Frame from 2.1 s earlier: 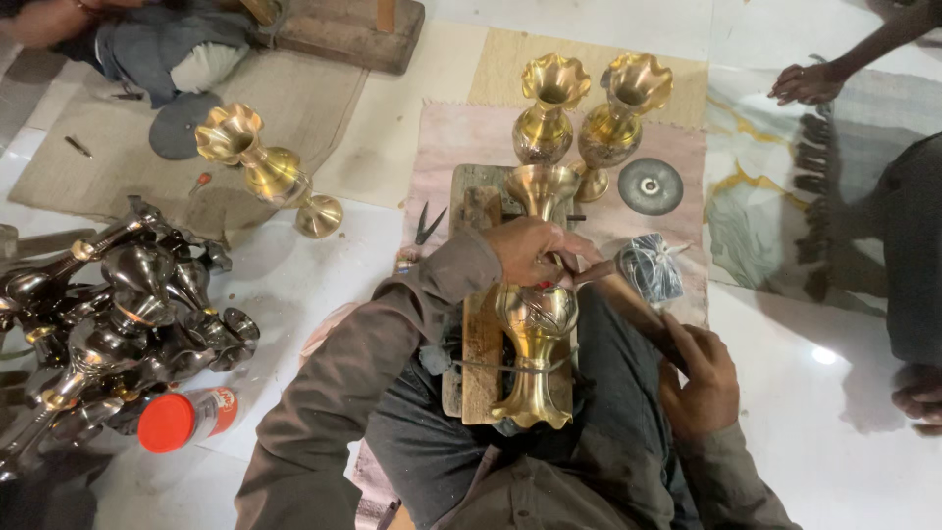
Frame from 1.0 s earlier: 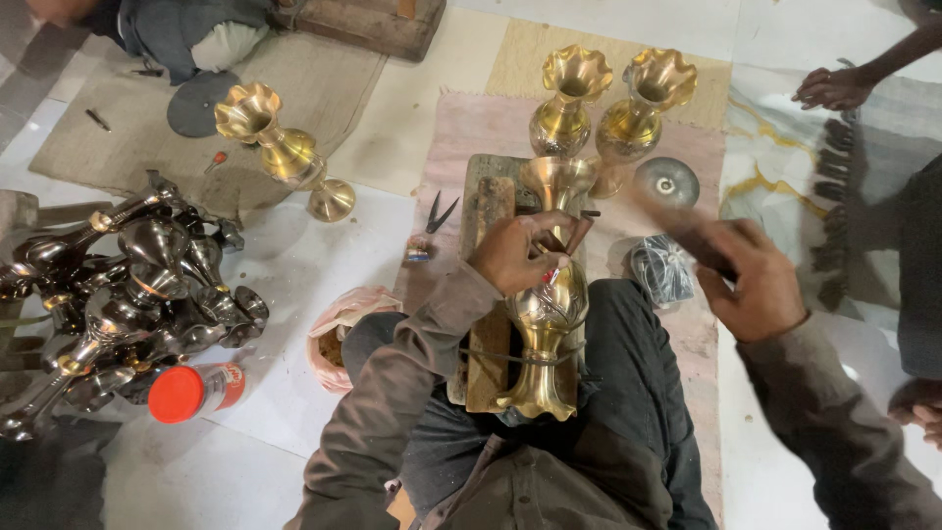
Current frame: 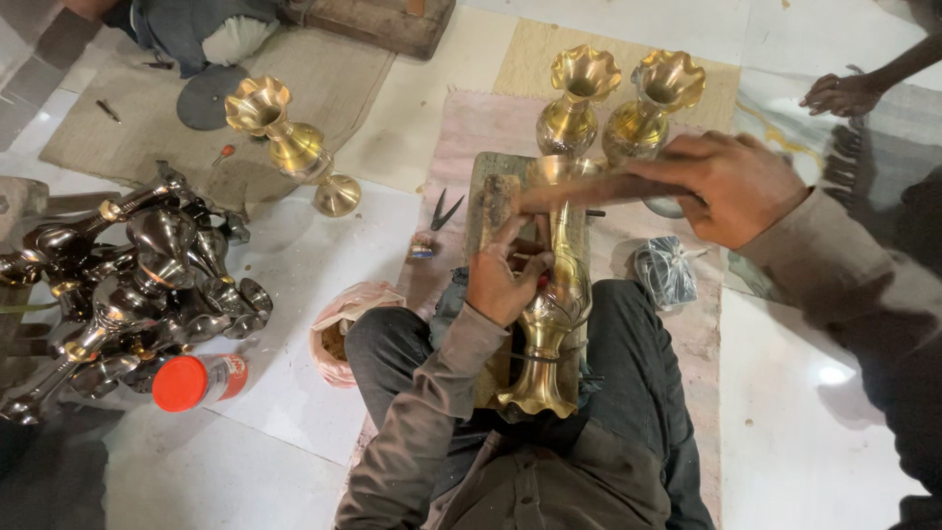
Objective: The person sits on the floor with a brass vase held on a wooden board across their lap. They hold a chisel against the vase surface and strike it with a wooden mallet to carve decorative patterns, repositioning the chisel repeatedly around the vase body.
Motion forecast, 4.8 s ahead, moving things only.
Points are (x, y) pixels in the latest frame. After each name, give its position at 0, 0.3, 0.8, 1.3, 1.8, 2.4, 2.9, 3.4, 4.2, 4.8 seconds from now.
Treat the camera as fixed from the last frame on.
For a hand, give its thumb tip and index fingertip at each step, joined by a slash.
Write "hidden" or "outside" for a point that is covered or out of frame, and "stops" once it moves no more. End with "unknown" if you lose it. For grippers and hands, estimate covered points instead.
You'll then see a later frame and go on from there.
wooden mallet stick: (626, 187) (654, 200) (650, 235) (641, 187) (631, 184) (656, 204) (659, 189) (677, 223) (674, 264) (710, 297)
small metal chisel: (542, 236) (532, 240) (524, 257) (527, 254) (539, 250) (547, 245) (557, 248) (566, 252) (583, 257) (587, 241)
left hand: (549, 255)/(532, 213) (542, 260)/(524, 219) (539, 274)/(517, 239) (539, 271)/(515, 237) (543, 270)/(532, 233) (552, 267)/(544, 229) (552, 269)/(552, 225) (555, 273)/(563, 229) (573, 277)/(586, 237) (582, 265)/(605, 213)
right hand: (683, 201)/(630, 169) (688, 220)/(639, 191) (690, 262)/(641, 217) (678, 210)/(613, 177) (676, 202)/(626, 162) (705, 223)/(651, 185) (702, 226)/(676, 168) (709, 252)/(684, 194) (715, 302)/(695, 250) (696, 341)/(724, 303)

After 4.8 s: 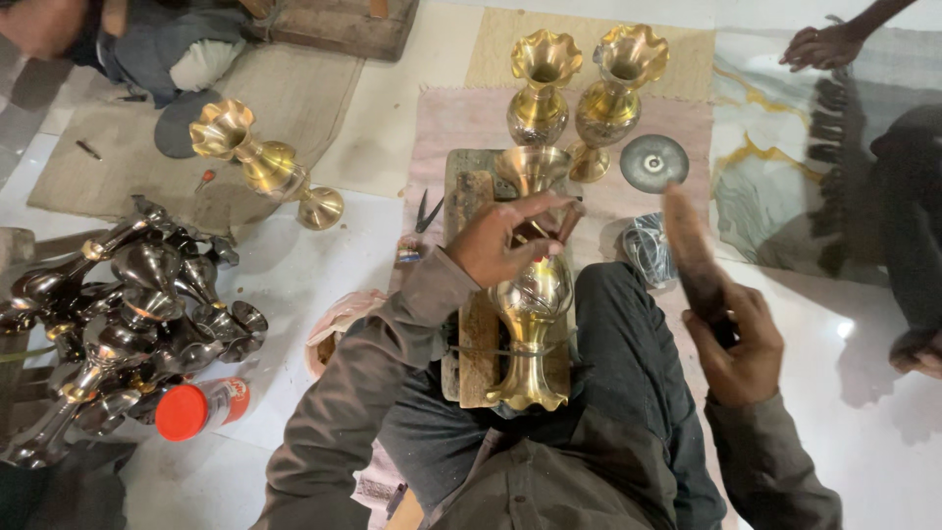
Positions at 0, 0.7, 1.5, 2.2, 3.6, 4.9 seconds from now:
wooden mallet stick: (698, 272) (660, 290) (691, 282) (694, 287) (664, 322) (625, 307)
small metal chisel: (565, 230) (579, 245) (588, 254) (587, 260) (595, 283) (538, 232)
left hand: (563, 254)/(580, 199) (562, 268)/(591, 224) (565, 270)/(602, 237) (560, 274)/(598, 241) (566, 284)/(614, 270) (539, 256)/(541, 211)
right hand: (688, 318)/(712, 277) (674, 329)/(674, 278) (679, 315)/(703, 268) (680, 327)/(704, 281) (672, 361)/(688, 317) (639, 349)/(645, 295)

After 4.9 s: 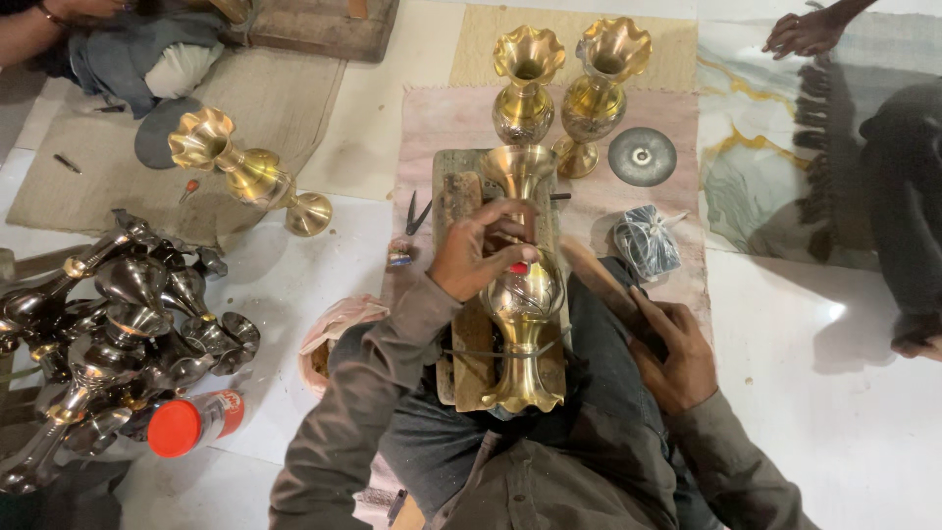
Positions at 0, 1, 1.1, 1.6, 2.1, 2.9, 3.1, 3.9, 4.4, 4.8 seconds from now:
wooden mallet stick: (618, 302) (619, 234) (635, 227) (592, 197) (544, 199) (611, 165) (628, 165) (617, 167) (611, 153) (611, 156)
small metal chisel: (528, 231) (488, 268) (487, 269) (488, 273) (487, 270) (498, 249) (511, 243) (510, 238) (514, 237) (519, 238)
left hand: (531, 255)/(530, 209) (508, 271)/(483, 259) (508, 272)/(483, 260) (509, 277)/(480, 258) (510, 276)/(483, 256) (515, 260)/(499, 239) (527, 255)/(513, 227) (519, 258)/(507, 218) (522, 256)/(507, 214) (527, 257)/(519, 210)
right hand: (635, 344)/(638, 290) (674, 245)/(623, 221) (675, 233)/(622, 216) (632, 209)/(566, 191) (579, 209)/(512, 195) (611, 180)/(567, 156) (652, 173)/(588, 150) (659, 178)/(601, 148) (669, 175)/(622, 127) (659, 179)/(614, 129)

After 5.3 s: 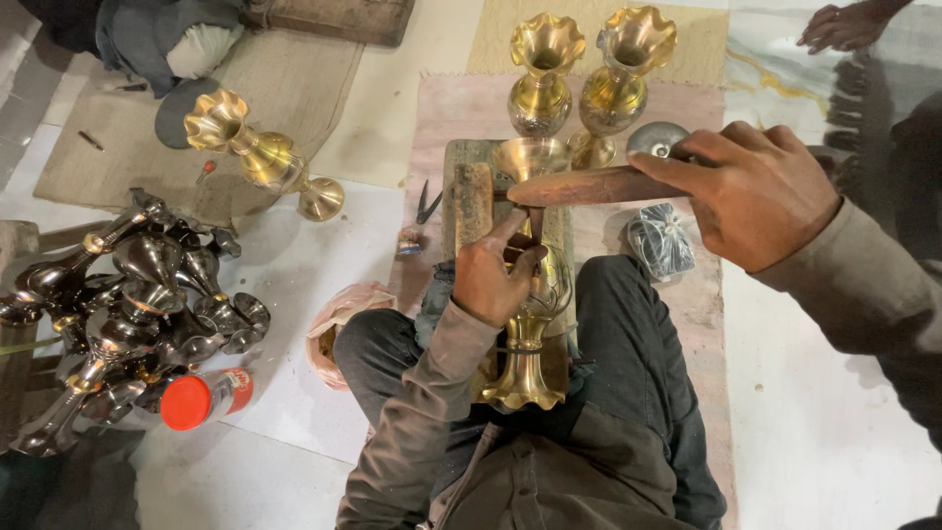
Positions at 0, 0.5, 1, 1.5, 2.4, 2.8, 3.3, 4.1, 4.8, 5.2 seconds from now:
wooden mallet stick: (648, 183) (649, 177) (624, 161) (664, 200) (662, 199) (668, 220) (674, 236) (661, 196) (661, 218) (685, 229)
small metal chisel: (536, 230) (550, 226) (530, 233) (553, 230) (550, 231) (561, 232) (570, 239) (542, 246) (551, 253) (564, 255)
left hand: (543, 247)/(531, 201) (545, 252)/(549, 208) (529, 257)/(527, 213) (556, 249)/(551, 202) (548, 255)/(548, 213) (558, 261)/(559, 211) (564, 261)/(569, 214) (541, 268)/(535, 228) (544, 271)/(543, 226) (553, 274)/(566, 236)
right hand: (695, 202)/(640, 159) (702, 209)/(663, 153) (684, 190)/(644, 132) (718, 224)/(677, 182) (721, 220)/(671, 178) (717, 251)/(680, 197) (717, 268)/(695, 215) (692, 221)/(663, 169) (707, 235)/(667, 197) (728, 246)/(682, 205)

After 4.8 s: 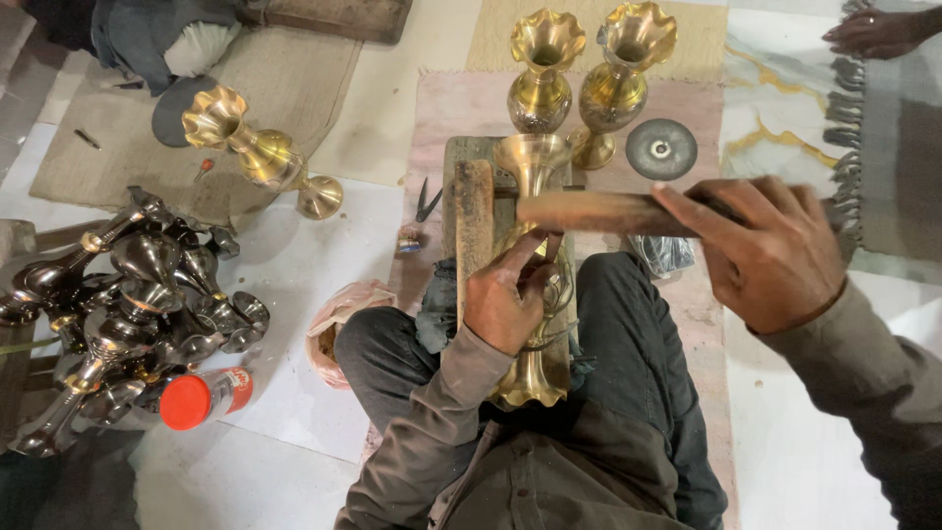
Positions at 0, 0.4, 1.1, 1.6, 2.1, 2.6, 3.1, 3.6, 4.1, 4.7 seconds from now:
wooden mallet stick: (662, 215) (686, 226) (676, 223) (678, 223) (684, 258) (689, 272) (634, 293) (634, 291) (638, 269) (635, 236)
small metal chisel: (552, 250) (565, 253) (563, 261) (560, 272) (562, 279) (567, 275) (493, 218) (508, 213) (494, 231) (518, 223)
left hand: (545, 268)/(544, 224) (554, 272)/(566, 234) (546, 274)/(564, 238) (542, 285)/(560, 248) (546, 284)/(568, 261) (551, 284)/(576, 254) (504, 233)/(486, 188) (517, 237)/(501, 192) (510, 244)/(482, 212) (522, 238)/(510, 222)
right hand: (709, 231)/(669, 194) (730, 242)/(684, 202) (706, 250)/(690, 190) (718, 259)/(702, 199) (728, 272)/(683, 241) (728, 292)/(703, 257) (655, 331)/(649, 279) (651, 332)/(647, 275) (660, 312)/(656, 253) (684, 271)/(656, 226)

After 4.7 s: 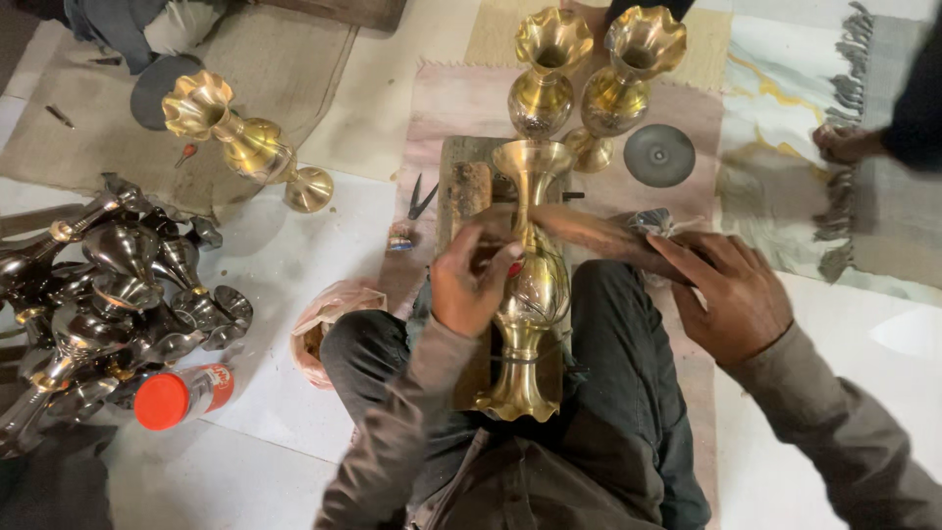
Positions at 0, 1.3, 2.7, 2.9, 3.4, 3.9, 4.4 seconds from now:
wooden mallet stick: (633, 247) (686, 292) (648, 277) (626, 267) (647, 233) (605, 158) (592, 157)
small metal chisel: (515, 228) (584, 252) (526, 199) (504, 219) (506, 233) (504, 235) (499, 238)
left hand: (518, 244)/(507, 227) (560, 267)/(597, 243) (528, 220)/(532, 181) (519, 238)/(505, 200) (523, 249)/(497, 209) (515, 252)/(495, 216) (513, 253)/(489, 217)
right hand: (680, 284)/(655, 238) (686, 328)/(698, 285) (683, 309)/(664, 259) (668, 301)/(644, 253) (691, 256)/(642, 218) (661, 176)/(607, 136) (644, 175)/(568, 144)

